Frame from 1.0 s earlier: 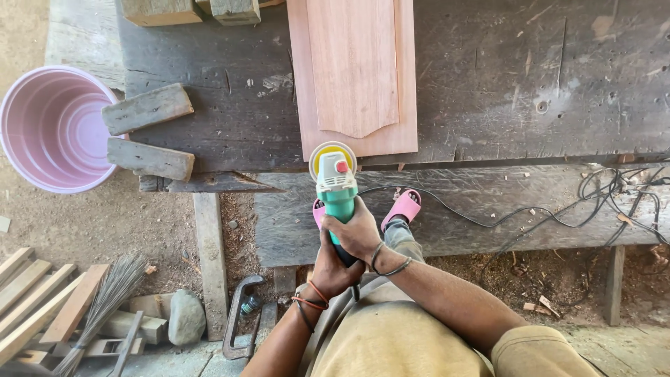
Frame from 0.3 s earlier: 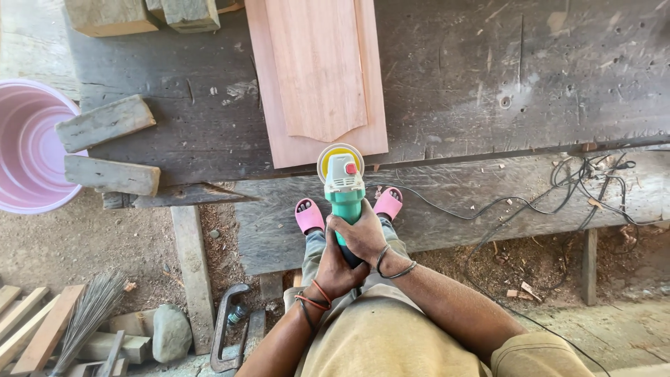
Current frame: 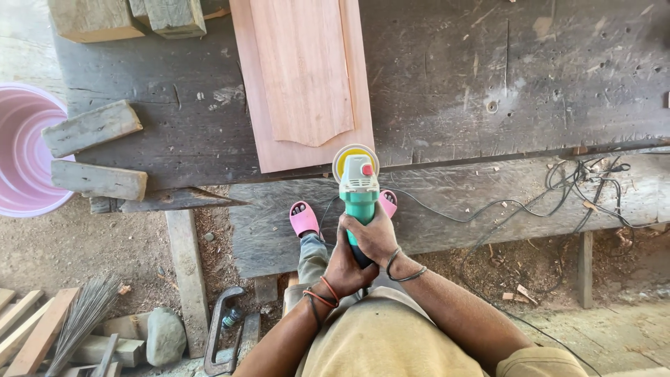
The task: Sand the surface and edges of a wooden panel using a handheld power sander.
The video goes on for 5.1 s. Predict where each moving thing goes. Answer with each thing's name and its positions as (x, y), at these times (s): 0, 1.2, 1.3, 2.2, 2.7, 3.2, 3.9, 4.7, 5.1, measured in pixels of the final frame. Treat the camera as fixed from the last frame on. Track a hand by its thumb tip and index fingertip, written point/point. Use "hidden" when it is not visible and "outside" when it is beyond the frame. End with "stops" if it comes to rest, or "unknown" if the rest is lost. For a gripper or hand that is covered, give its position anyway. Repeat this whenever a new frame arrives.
green handheld power sander: (359, 197) (384, 193) (392, 192) (302, 206) (351, 198) (385, 191) (401, 184) (405, 182) (475, 158)
left hand: (376, 263)/(352, 218) (399, 260)/(373, 210) (405, 261)/(379, 210) (334, 269)/(307, 229) (371, 264)/(348, 220) (399, 261)/(374, 209) (411, 253)/(385, 200) (416, 250)/(393, 195) (424, 251)/(429, 189)
right hand: (345, 219)/(355, 201) (370, 214)/(379, 197) (377, 214)/(386, 198) (292, 231)/(308, 211) (337, 221)/(348, 203) (370, 213)/(379, 196) (383, 206)/(389, 193) (388, 203)/(393, 190) (450, 174)/(448, 166)

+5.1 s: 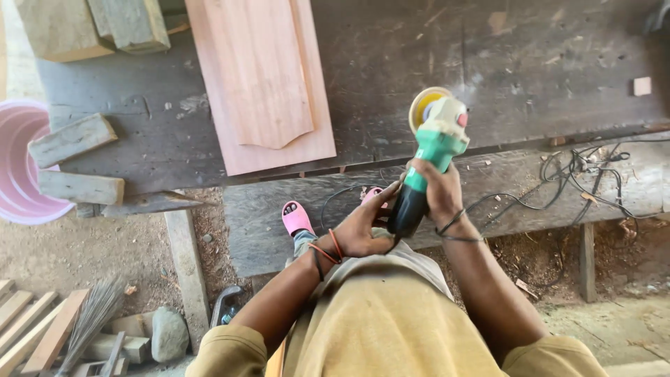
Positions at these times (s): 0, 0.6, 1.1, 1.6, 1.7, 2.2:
green handheld power sander: (438, 145) (538, 140) (522, 178) (514, 198) (516, 200) (611, 188)
left hand: (391, 239)/(394, 178) (447, 224)/(455, 192) (466, 262)/(446, 214) (445, 271)/(443, 236) (449, 271)/(449, 239) (460, 218)/(461, 182)
right hand: (416, 163)/(417, 156) (517, 153)/(505, 143) (499, 185)/(494, 176) (488, 215)/(487, 195) (499, 223)/(488, 193) (584, 201)/(584, 188)

